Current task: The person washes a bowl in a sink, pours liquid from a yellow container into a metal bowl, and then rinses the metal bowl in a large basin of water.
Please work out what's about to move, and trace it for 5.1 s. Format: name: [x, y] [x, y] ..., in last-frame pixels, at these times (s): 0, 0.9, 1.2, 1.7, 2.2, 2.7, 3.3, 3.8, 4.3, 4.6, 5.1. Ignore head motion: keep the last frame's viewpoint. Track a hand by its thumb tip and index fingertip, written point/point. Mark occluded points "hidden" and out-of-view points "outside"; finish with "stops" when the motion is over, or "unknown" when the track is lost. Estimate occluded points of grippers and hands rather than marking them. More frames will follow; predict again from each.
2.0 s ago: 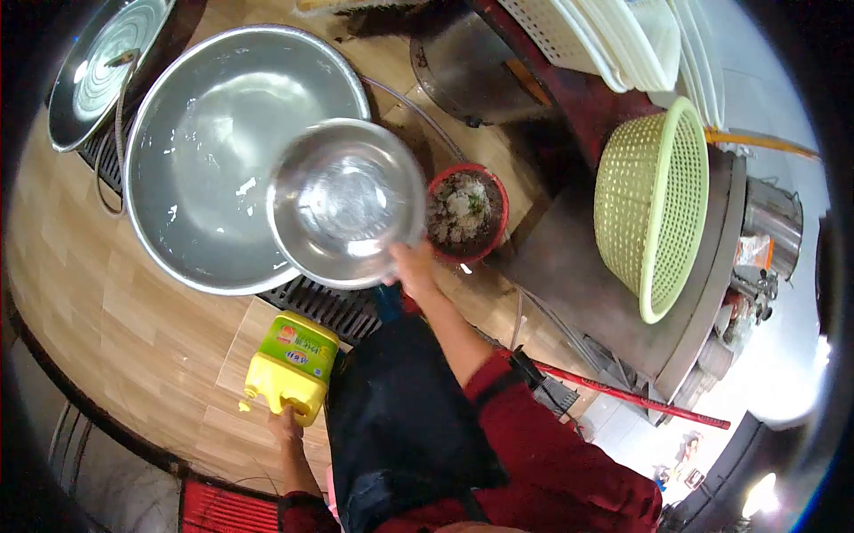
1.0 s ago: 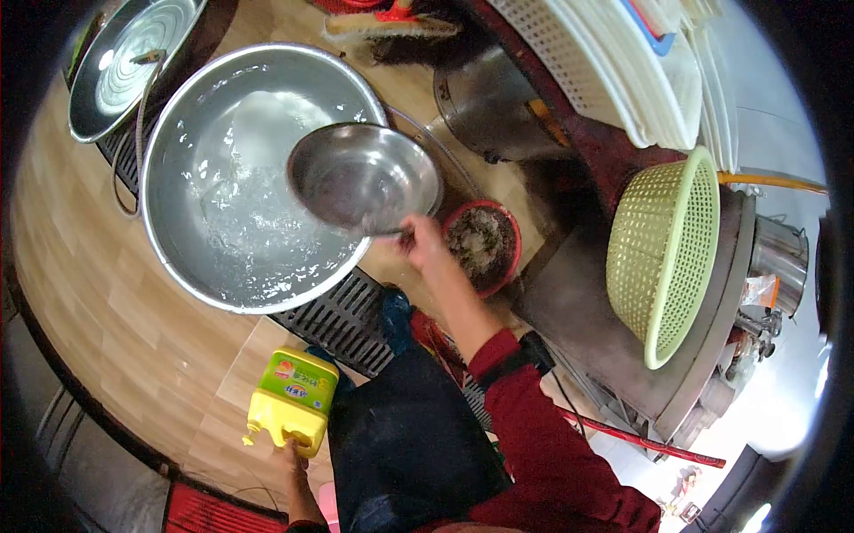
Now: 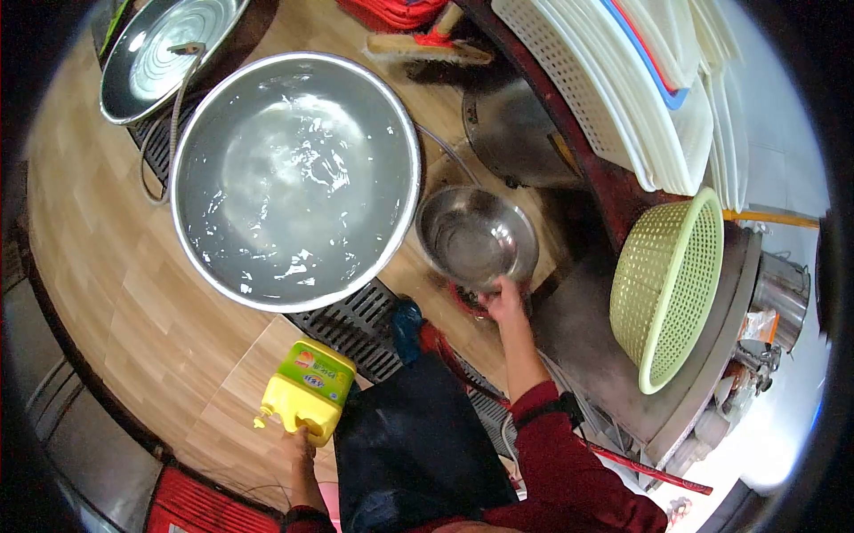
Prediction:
small steel bowl: [476, 239] [338, 209] [347, 242] [482, 237] [494, 231] [455, 194] [329, 235] [298, 154] [297, 92] [343, 179] [316, 217]
yellow detergent jug: [308, 389] [300, 397] [305, 398] [308, 392] [310, 393] [300, 400] [255, 407] [283, 388] [272, 375] [273, 378] [289, 379]
left hand: [304, 426]/[300, 421] [304, 437]/[300, 430] [305, 438]/[302, 431] [305, 431]/[302, 425] [307, 430]/[304, 424] [301, 437]/[298, 430] [263, 445]/[262, 441] [285, 429]/[288, 430] [276, 423]/[274, 415] [278, 426]/[277, 420] [291, 423]/[289, 417]
right hand: [496, 277]/[491, 275] [365, 239]/[385, 221] [380, 277]/[380, 271] [501, 280]/[504, 276] [504, 265]/[517, 263] [487, 253]/[516, 231] [347, 263]/[367, 255] [329, 180]/[334, 178] [322, 118]/[326, 120] [359, 206]/[377, 207] [355, 242]/[362, 241]

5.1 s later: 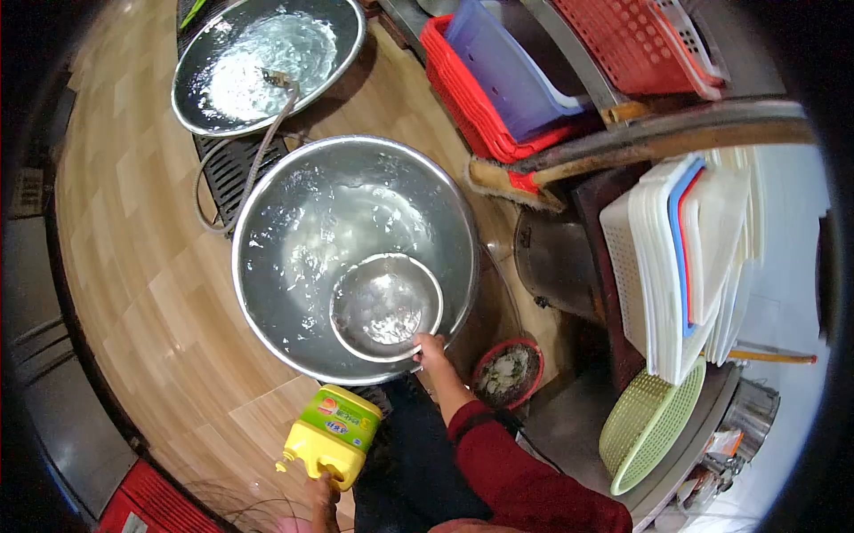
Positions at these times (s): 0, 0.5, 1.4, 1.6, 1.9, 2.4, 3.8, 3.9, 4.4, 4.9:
small steel bowl: [386, 306] [431, 365] [515, 291] [478, 307] [432, 301] [374, 336] [195, 312] [203, 320] [311, 310] [354, 291]
yellow detergent jug: [332, 436] [329, 441] [323, 447] [324, 441] [316, 441] [291, 445] [306, 498] [298, 494] [268, 464] [209, 437]
left hand: [329, 473]/[325, 466] [320, 478]/[316, 468] [315, 481]/[310, 473] [316, 481]/[311, 477] [306, 477]/[302, 470] [290, 483]/[290, 478] [244, 365]/[239, 356] [246, 389]/[243, 378] [252, 485]/[264, 484] [192, 448]/[205, 451]
right hand: [417, 339]/[421, 337] [452, 409]/[454, 402] [519, 333]/[514, 331] [496, 347]/[499, 339] [459, 333]/[475, 321] [399, 374]/[402, 368] [215, 324]/[217, 322] [227, 331]/[230, 326] [350, 353]/[351, 351] [369, 328]/[379, 328]

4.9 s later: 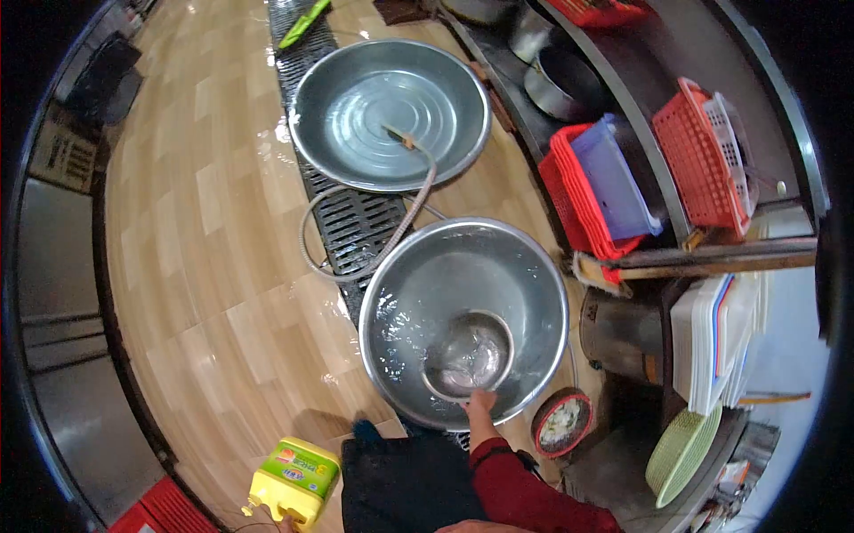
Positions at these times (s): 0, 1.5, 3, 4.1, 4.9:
small steel bowl: [467, 356] [518, 286] [474, 286] stops
yellow detergent jug: [294, 481] [225, 295] [192, 255] [198, 232] [200, 213]
large steel basin with ringed bottom: [390, 116] [390, 116] [383, 116] [380, 124] [376, 129]
left hand: [273, 491]/[285, 494] [197, 314]/[198, 311] [162, 271]/[164, 273] [165, 248]/[167, 250] [173, 222]/[175, 221]
right hand: [477, 388]/[483, 388] [522, 299]/[521, 303] [368, 180]/[363, 181] [362, 194]/[352, 194] [352, 198]/[359, 201]

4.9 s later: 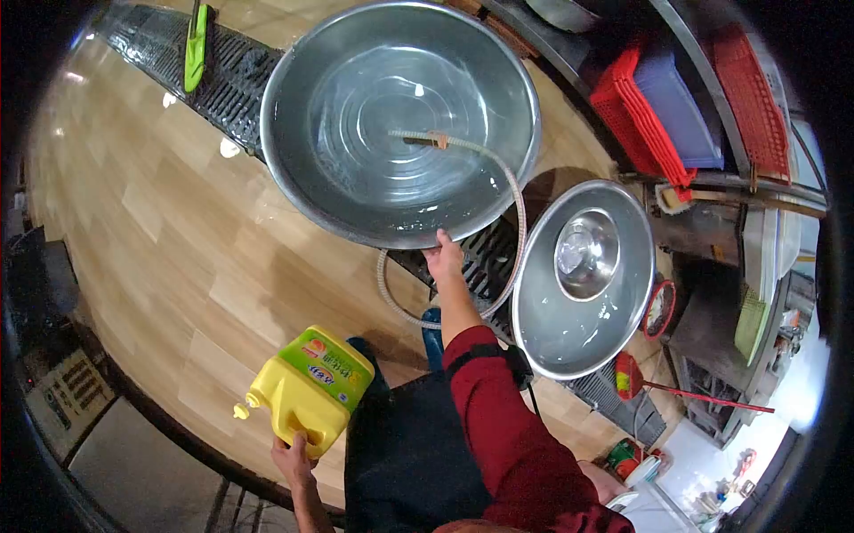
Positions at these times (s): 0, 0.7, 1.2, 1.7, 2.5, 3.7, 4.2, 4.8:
small steel bowl: [586, 253] [586, 253] [583, 256] [601, 340] [601, 287] [582, 322] [603, 255] [606, 148]
yellow detergent jug: [310, 390] [349, 383] [404, 379] [399, 372] [379, 383] [416, 376] [405, 386] [370, 402]
left hand: [300, 430]/[295, 423] [320, 432]/[313, 422] [365, 427]/[354, 415] [358, 427]/[349, 420] [345, 427]/[339, 424] [388, 423]/[385, 421] [384, 431]/[381, 428] [362, 444]/[356, 436]
right hand: [440, 232]/[445, 228] [566, 309]/[567, 303] [565, 298]/[563, 305] [597, 373]/[594, 378] [596, 332]/[597, 335] [577, 349]/[574, 350] [612, 306]/[611, 301] [632, 202]/[630, 200]

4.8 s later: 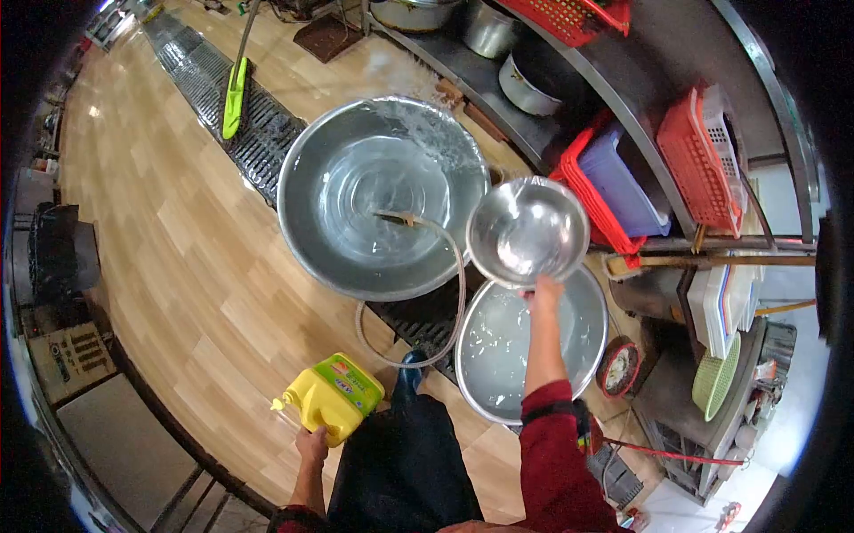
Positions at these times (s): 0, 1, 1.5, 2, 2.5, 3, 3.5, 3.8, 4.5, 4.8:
small steel bowl: [527, 232] [515, 489] [523, 532] [534, 531] [536, 519] [557, 511] [578, 489] [601, 461] [599, 404] [583, 378]
yellow detergent jug: [334, 397] [473, 481] [608, 493] [654, 453] [653, 368] [613, 347] [629, 350] stops
pink cloth: hidden hidden hidden hidden hidden [598, 356] [644, 402] [620, 439] [571, 475] [558, 466]
left hand: [322, 427]/[320, 422] [429, 498]/[429, 492] [590, 501]/[585, 500] [650, 456]/[646, 452] [656, 369]/[648, 366] [608, 348]/[604, 344] [648, 399]/[643, 398] [621, 435]/[618, 434] [573, 478]/[572, 476] [560, 468]/[558, 470]
right hand: [539, 274]/[541, 272] [504, 514]/[502, 514] outside outside outside [557, 530]/[552, 527] [577, 511]/[574, 508] [598, 487]/[597, 486] [600, 425]/[610, 419] [578, 402]/[592, 395]

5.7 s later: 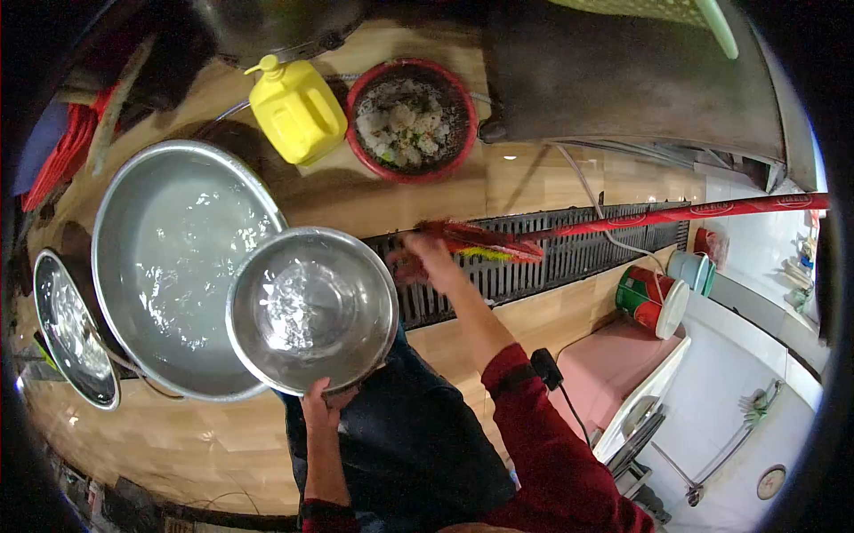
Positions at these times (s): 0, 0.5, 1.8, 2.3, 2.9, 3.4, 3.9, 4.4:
small steel bowl: [312, 310] [342, 296] [443, 58] [448, 117] [386, 462] [172, 448] [113, 499] [113, 499]
red strainer with food scraps: [411, 120] [411, 121] [377, 241] stops
pink cloth: [343, 397] [349, 394] hidden hidden [360, 462] [274, 484] [258, 529] outside
left hand: [323, 379]/[331, 370] [335, 375]/[339, 365] [407, 84]/[385, 64] [390, 171]/[366, 124] [346, 435]/[335, 410] [259, 480]/[273, 473] [242, 524]/[252, 521] outside
right hand: [408, 239]/[400, 245] [434, 171]/[434, 173] [483, 365]/[477, 360] [477, 360]/[470, 357] [479, 342]/[452, 344] [311, 363]/[313, 343] [244, 458]/[257, 452] outside

